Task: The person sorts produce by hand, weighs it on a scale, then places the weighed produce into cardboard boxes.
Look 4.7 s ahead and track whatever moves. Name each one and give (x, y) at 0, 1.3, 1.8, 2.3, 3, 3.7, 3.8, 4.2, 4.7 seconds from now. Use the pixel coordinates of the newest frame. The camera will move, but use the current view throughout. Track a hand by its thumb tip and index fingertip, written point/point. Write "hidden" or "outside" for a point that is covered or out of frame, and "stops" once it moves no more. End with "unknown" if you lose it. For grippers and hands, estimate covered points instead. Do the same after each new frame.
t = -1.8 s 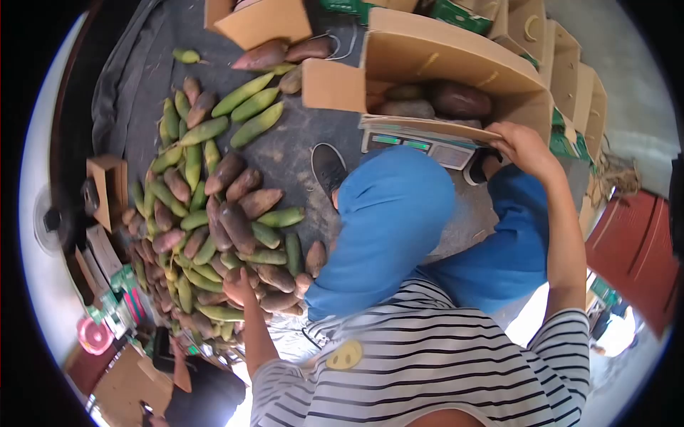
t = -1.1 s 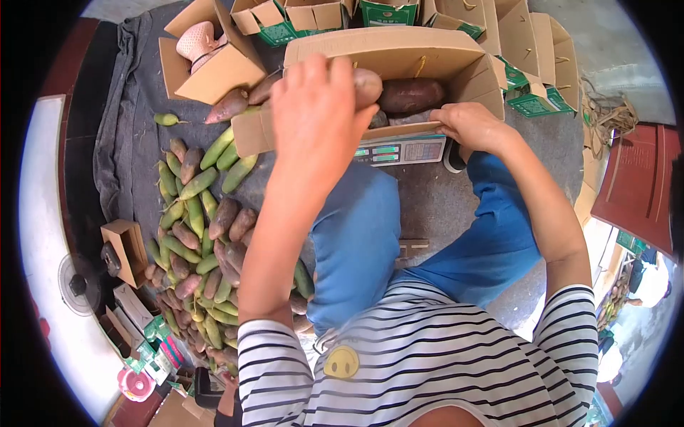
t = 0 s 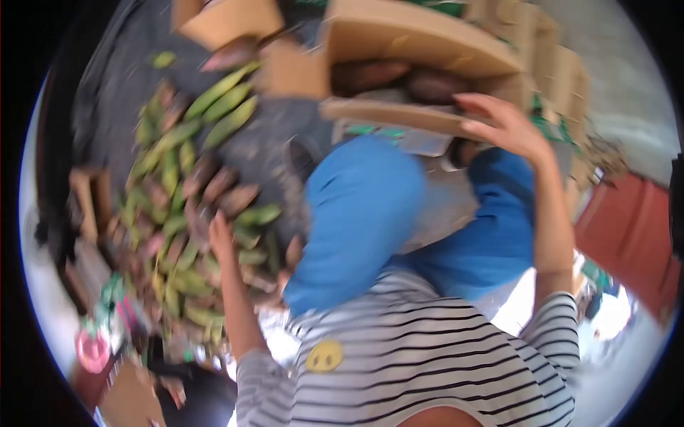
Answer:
long green produce: (247, 237) (247, 237) (247, 237) (243, 232) (260, 225) (451, 112) stops
left hand: (217, 213)/(224, 217) (281, 219)/(268, 215) (263, 238)/(253, 235) (254, 237)/(247, 248) (251, 223)/(265, 224) (395, 86)/(412, 42) (421, 82)/(433, 34) (562, 97)/(559, 55) (462, 73)/(452, 46)
right hand: (477, 120)/(464, 96) (491, 134)/(481, 108) (480, 129)/(473, 106) (477, 130)/(468, 108) (477, 138)/(471, 115) (477, 135)/(472, 124) (476, 135)/(471, 124) (475, 136)/(473, 118) (488, 114)/(487, 103)

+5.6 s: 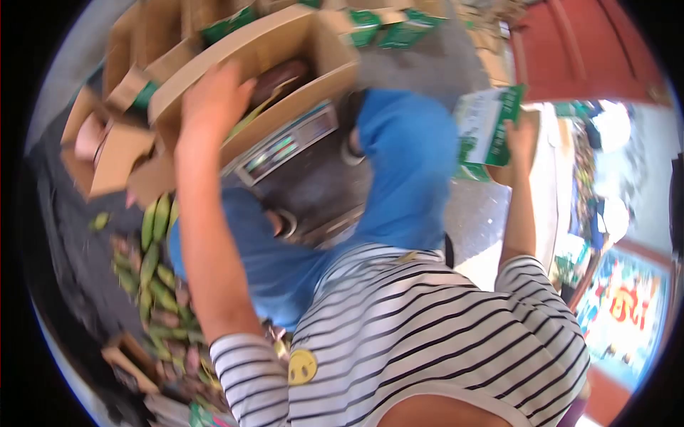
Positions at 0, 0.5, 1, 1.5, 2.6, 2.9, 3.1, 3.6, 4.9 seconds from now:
open cardboard box with side flap and yellow handles: (256, 91) (256, 91) (256, 91) (256, 91) (256, 91) (256, 91) (256, 91) (250, 91) (458, 159)
green and white cardboard box with long lid flaps: (497, 133) (498, 129) (492, 123) (485, 116) (486, 101) (473, 57) (462, 49) stops
reddish-brown oblong produce: (226, 115) (226, 115) (226, 115) (226, 115) (226, 115) (226, 115) (226, 115) (226, 115) (438, 134)
long green produce: (246, 121) (246, 121) (246, 121) (246, 121) (246, 121) (246, 121) (246, 121) (246, 121) (458, 135)
left hand: (249, 81)/(235, 73) (263, 88)/(252, 74) (268, 90)/(256, 80) (273, 91)/(263, 76) (286, 122)/(268, 103) (281, 123)/(270, 104) (276, 122)/(269, 108) (272, 122)/(266, 114) (466, 173)/(460, 173)
right hand: (505, 121)/(517, 119) (494, 135)/(496, 137) (487, 130)/(488, 130) (463, 125)/(479, 113) (478, 101)/(479, 117) (458, 65)/(463, 76) (444, 58)/(452, 64) (403, 31)/(402, 22) (498, 161)/(500, 161)

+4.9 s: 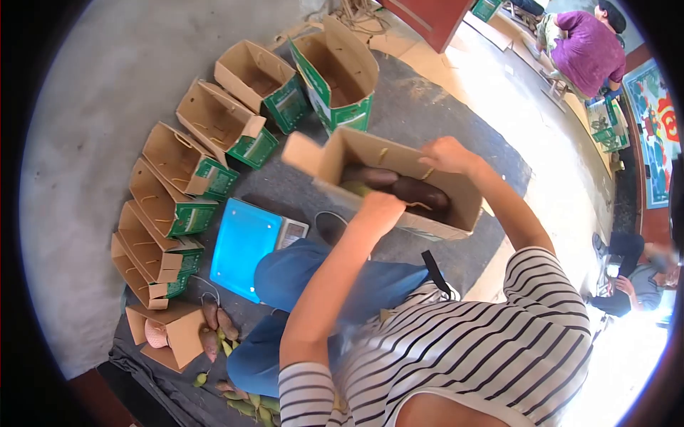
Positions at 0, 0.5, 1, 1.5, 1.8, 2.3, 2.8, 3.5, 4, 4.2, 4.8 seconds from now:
open cardboard box with side flap and yellow handles: (395, 187) (480, 204) (487, 201) stops
green and white cardboard box with long lid flaps: (337, 77) (337, 77) (337, 77) (337, 77) (336, 79) (384, 137) (382, 138) (231, 207) (229, 262) (233, 255) (237, 255)
left hand: (392, 210)/(391, 212) (351, 192)/(351, 179) (226, 269)/(221, 264) (242, 273)/(231, 266) (243, 274)/(233, 267) (244, 273)/(235, 265) (244, 280)/(233, 273) (167, 294)/(138, 287) (179, 310)/(177, 313) (191, 298)/(168, 299) (205, 301)/(196, 297)
right hand: (423, 161)/(428, 157) (509, 201)/(511, 204) (512, 213)/(515, 218) (375, 125)/(376, 115) (321, 114)/(335, 111) (411, 199)/(384, 182) (376, 181)/(375, 166) (273, 211)/(260, 213) (250, 248)/(246, 252) (247, 248)/(245, 252) (240, 238)/(238, 239)

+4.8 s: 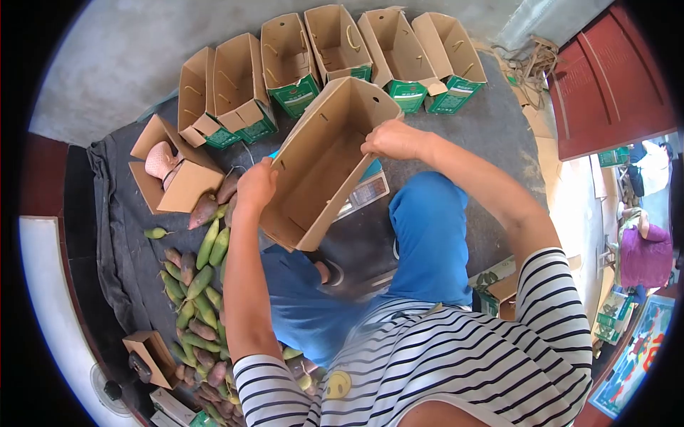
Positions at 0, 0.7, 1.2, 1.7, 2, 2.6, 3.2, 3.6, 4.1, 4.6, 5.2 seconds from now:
green and white cardboard box with long lid flaps: (326, 162) (310, 146) (292, 148) (311, 154) stops
long green produce: hidden (265, 383) (265, 383) (265, 383) (249, 382) (232, 357) (275, 178) (303, 179) (321, 177) stops
left hand: (275, 173)/(268, 162) (279, 153)/(279, 146) (276, 170)/(252, 158) (287, 361)/(283, 366) (263, 375)/(243, 375) (237, 367)/(225, 368) (280, 185)/(264, 168) (306, 183)/(298, 170) (271, 263)/(263, 253) (301, 337)/(289, 333) (323, 323)/(307, 326)
right hand: (377, 153)/(373, 152) (353, 165)/(350, 159) (353, 165)/(338, 155) (350, 175)/(327, 154) (343, 179)/(325, 161) (350, 178)/(338, 170) (350, 175)/(345, 175) (350, 176)/(346, 176) (352, 175)/(347, 175) (346, 178)/(338, 171) (343, 179)/(334, 171)

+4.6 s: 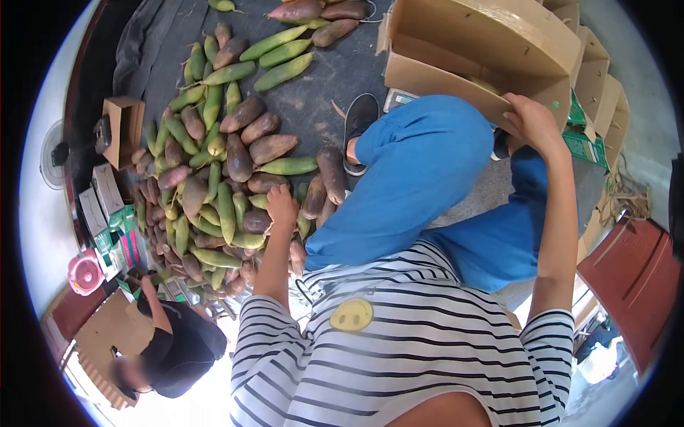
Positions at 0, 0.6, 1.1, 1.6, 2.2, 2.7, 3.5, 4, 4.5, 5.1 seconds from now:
brown oblong produce: (314, 196) (318, 188) (315, 65) (439, 52) stops
long green produce: (261, 201) (261, 201) (261, 201) (261, 201) (261, 201) (274, 176) (478, 73) stops
large dark purple produce: (332, 174) (332, 174) (332, 174) (332, 174) (332, 174) (332, 174) (332, 174) (332, 173) (335, 172) (320, 158)
left hand: (294, 198)/(285, 186) (323, 201)/(306, 191) (348, 100)/(311, 59) (411, 43)/(400, 14) (311, 213)/(303, 197) (284, 176)/(270, 164) (322, 143)/(308, 136) (341, 179)/(318, 175) (340, 173)/(332, 174) (319, 163)/(320, 149)

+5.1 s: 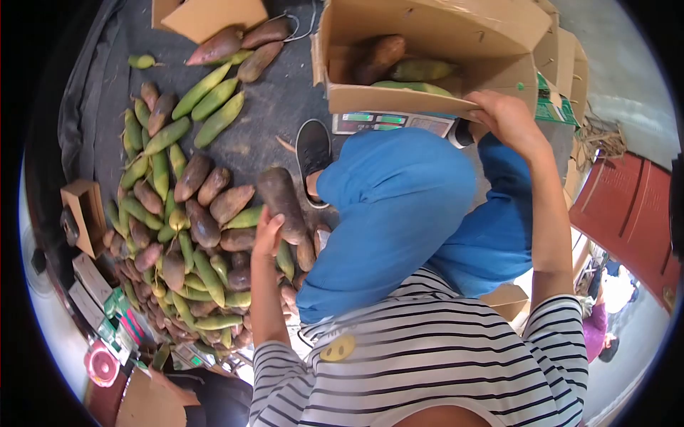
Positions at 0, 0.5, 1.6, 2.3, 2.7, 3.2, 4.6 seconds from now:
large dark purple produce: (282, 203) (474, 42) (440, 88) stops
long green produce: (247, 218) (247, 218) (247, 218) (252, 215) (204, 150) (414, 73) (414, 73)
left hand: (282, 216)/(279, 198) (460, 70)/outside (230, 163)/(237, 141) (273, 210)/(266, 194) (222, 185)/(156, 176) (263, 194)/(247, 180) (186, 291)/(194, 285)

